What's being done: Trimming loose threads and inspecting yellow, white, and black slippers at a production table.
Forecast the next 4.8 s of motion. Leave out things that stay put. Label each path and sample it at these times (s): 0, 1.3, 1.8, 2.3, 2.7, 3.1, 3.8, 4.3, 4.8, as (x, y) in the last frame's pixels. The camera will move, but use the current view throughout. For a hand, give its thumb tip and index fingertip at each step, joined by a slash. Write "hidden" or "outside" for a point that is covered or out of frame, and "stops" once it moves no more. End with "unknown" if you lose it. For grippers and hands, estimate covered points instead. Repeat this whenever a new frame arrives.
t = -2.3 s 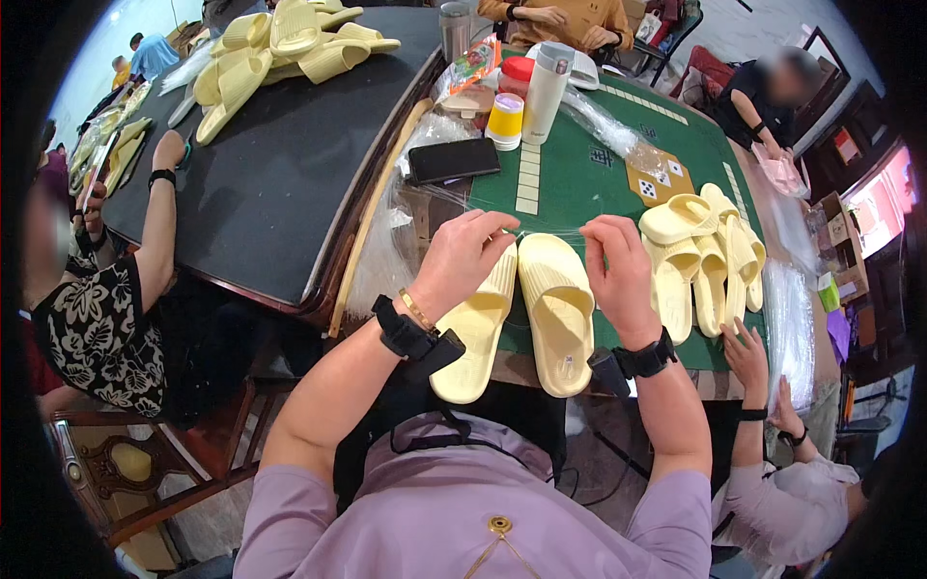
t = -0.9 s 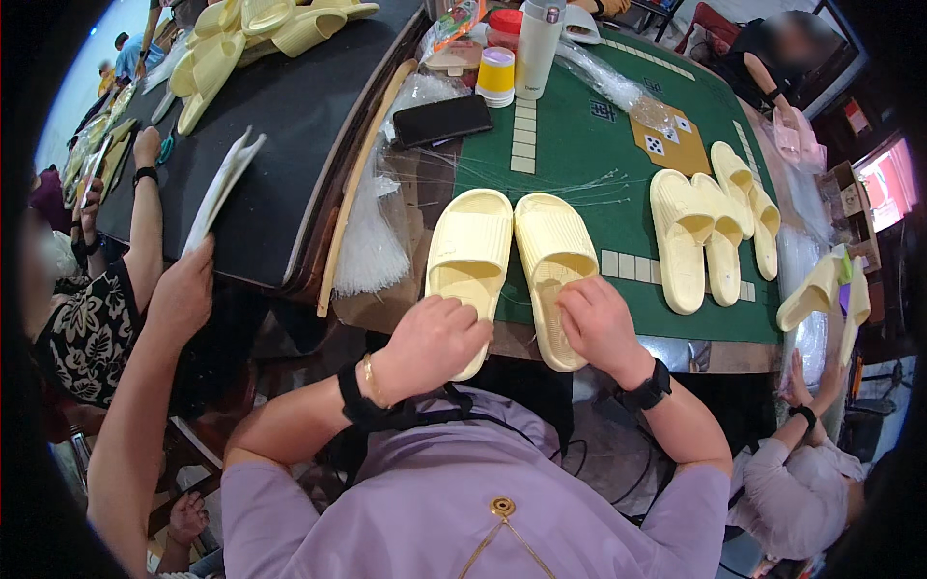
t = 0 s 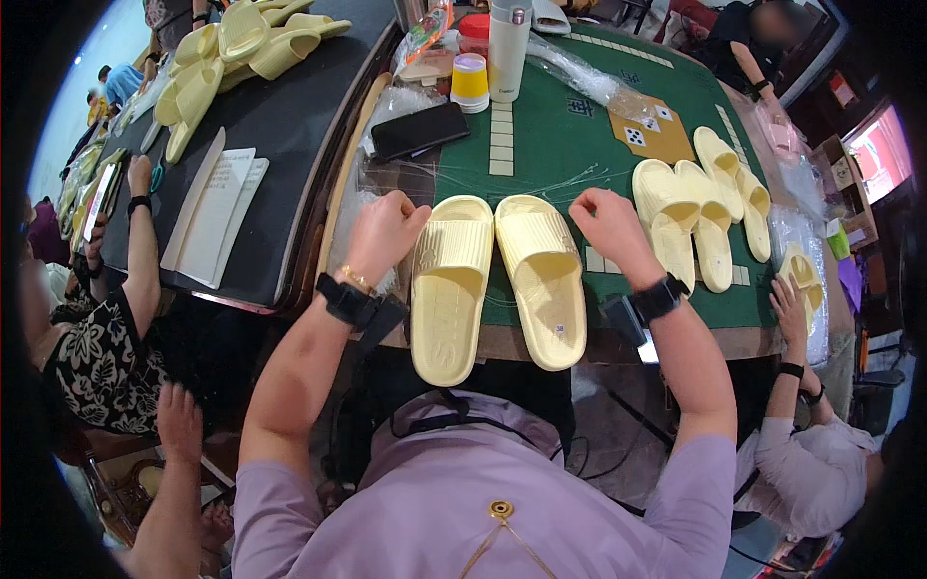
left hand: (426, 208)/(410, 212) (489, 205)/(490, 199) (492, 210)/(495, 188) (493, 210)/(497, 187) (492, 211)/(496, 188) (492, 211)/(496, 188) (494, 216)/(499, 191) (493, 213)/(495, 187) (502, 211)/(506, 187)
right hand: (577, 207)/(580, 209) (513, 199)/(512, 195) (513, 202)/(509, 197) (510, 203)/(507, 199) (511, 204)/(508, 200) (510, 204)/(507, 200) (510, 206)/(507, 202) (514, 203)/(511, 199) (518, 206)/(514, 202)

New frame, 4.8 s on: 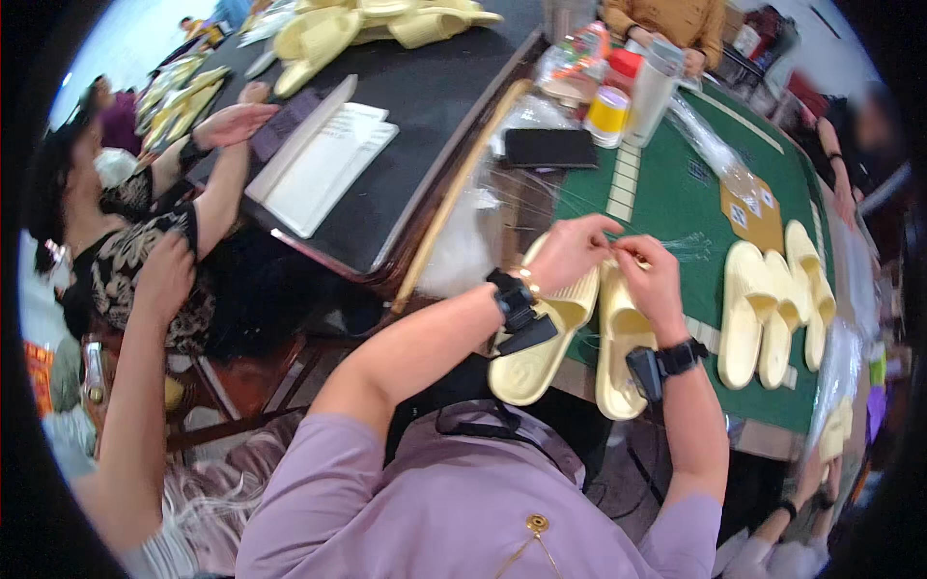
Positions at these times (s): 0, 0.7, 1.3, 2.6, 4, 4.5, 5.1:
pale yellow slipper: (547, 321) (547, 321) (547, 321) (547, 321) (751, 288) (755, 280) (766, 288)
pale yellow slipper: (626, 336) (626, 336) (626, 336) (624, 327) (761, 322) (768, 311) (809, 320)
left hand: (605, 253)/(615, 231) (602, 253)/(608, 232) (605, 254)/(609, 236) (604, 256)/(604, 248) (553, 266)/(558, 255) (570, 272)/(575, 260) (450, 62)/(448, 58)
right hand: (621, 253)/(619, 248) (617, 258)/(614, 253) (619, 255)/(618, 252) (610, 341)/(629, 332) (764, 298)/(784, 292) (726, 311)/(742, 282) (677, 326)/(688, 312)

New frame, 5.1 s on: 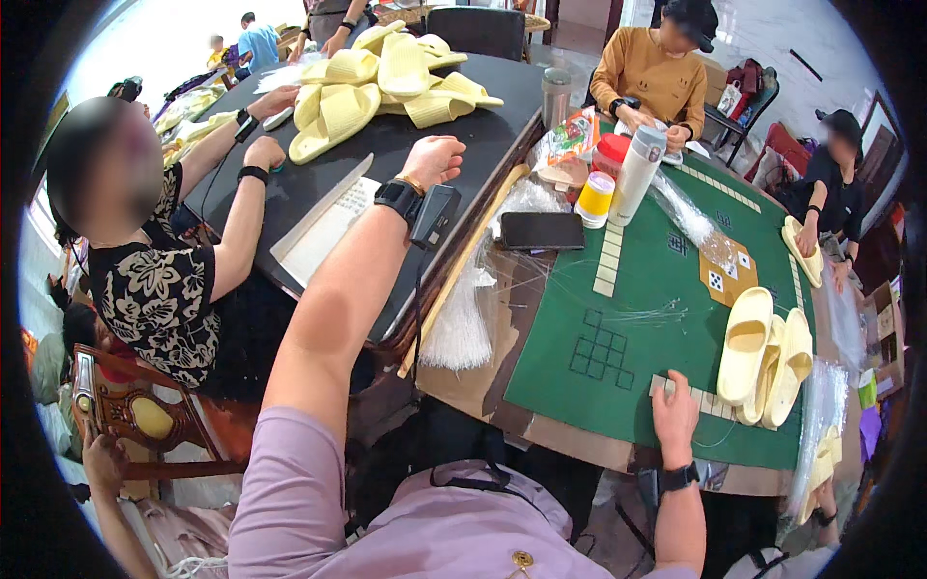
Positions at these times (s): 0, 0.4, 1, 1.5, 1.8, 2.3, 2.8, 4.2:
pale yellow slipper: (439, 106) (439, 106) (431, 107) (491, 135) (561, 233) (619, 325) (614, 399) (613, 393)
pale yellow slipper: hidden hidden (445, 111) (505, 155) (567, 268) (608, 368) (579, 355) (562, 369)
left hand: (463, 145)/(461, 140) (439, 120)/(432, 118) (454, 114)/(451, 110) (517, 92)/(508, 80) (585, 172)/(586, 145) (597, 305)/(597, 279) (612, 438)/(623, 419) (539, 356)/(541, 324)
right hand: (660, 389)/(672, 375) (658, 396)/(666, 385) (657, 400)/(662, 390) (663, 390)/(668, 384) (659, 400)/(663, 381) (642, 400)/(644, 386) (658, 388)/(641, 392) (634, 394)/(653, 358)

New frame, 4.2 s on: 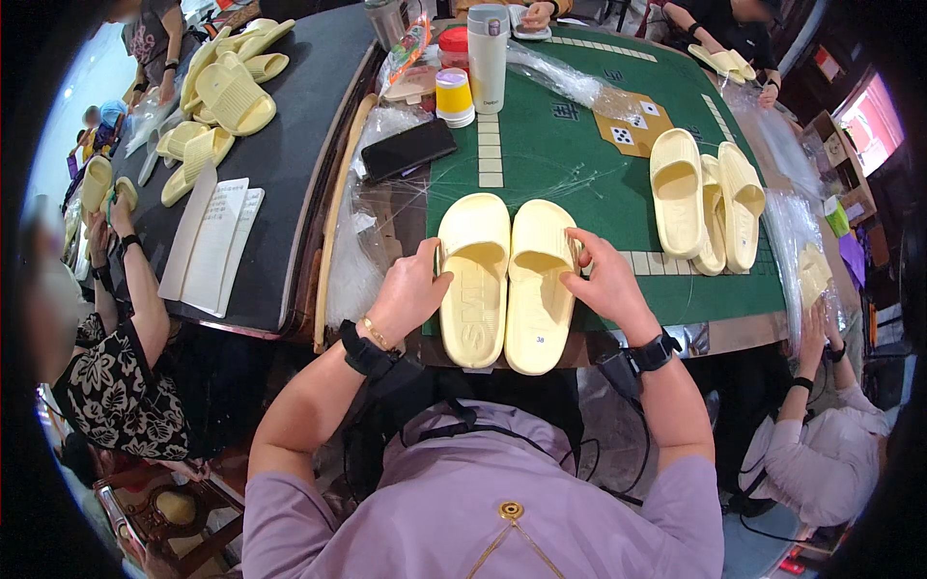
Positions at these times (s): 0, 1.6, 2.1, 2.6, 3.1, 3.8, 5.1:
thin clear plastic tie: hidden (484, 388) (489, 369) (499, 307) (505, 283) (505, 270) (503, 271)
left hand: (446, 275)/(436, 242) (467, 322)/(457, 342) (464, 289)/(454, 311) (435, 223)/(430, 236) (452, 207)/(434, 216) (450, 206)/(434, 209) (485, 208)/(482, 203)
right hand: (565, 279)/(573, 234) (519, 390)/(525, 387) (523, 345)/(533, 347) (539, 286)/(539, 275) (537, 288)/(536, 277) (587, 226)/(591, 232) (513, 211)/(514, 211)

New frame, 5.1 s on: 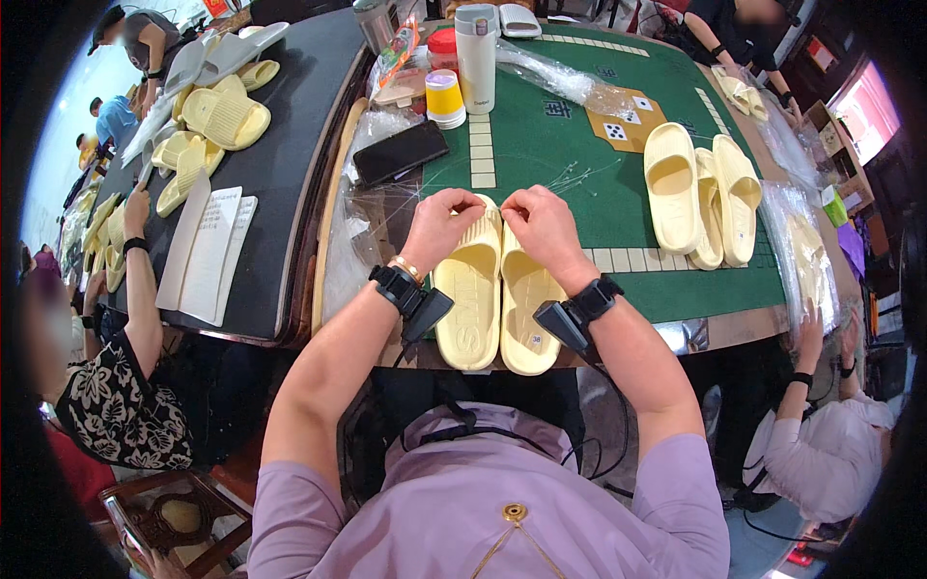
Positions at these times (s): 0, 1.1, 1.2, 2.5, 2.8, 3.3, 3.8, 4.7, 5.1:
left hand: (479, 209)/(476, 204) (483, 213)/(479, 209) (483, 214)/(479, 210) (485, 211)/(482, 205) (488, 213)/(484, 207) (492, 216)/(485, 209) stops

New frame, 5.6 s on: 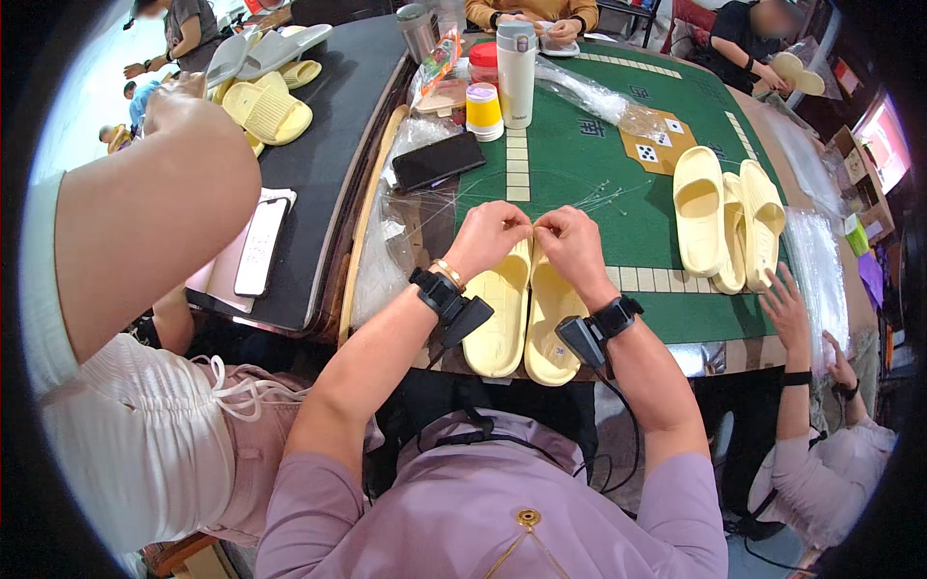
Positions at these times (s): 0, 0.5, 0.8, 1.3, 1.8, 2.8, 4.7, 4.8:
pale yellow slipper: (556, 304) (556, 304) (556, 304) (556, 304) (556, 304) (556, 304) (749, 221) (753, 217)
pale yellow slipper: (497, 294) (497, 294) (497, 294) (497, 294) (497, 294) (497, 294) (698, 214) (707, 210)
left hand: (528, 230)/(523, 224) (524, 226)/(520, 220) (533, 227)/(531, 222) (529, 225)/(525, 222) (528, 228)/(524, 223) (523, 229)/(520, 227) (475, 223)/(479, 219) (484, 223)/(487, 218)
right hand: (540, 230)/(540, 230) (537, 229)/(538, 227) (546, 229)/(548, 228) (541, 230)/(543, 228) (540, 233)/(544, 230) (535, 233)/(537, 227) (708, 218)/(714, 226) (730, 208)/(737, 222)

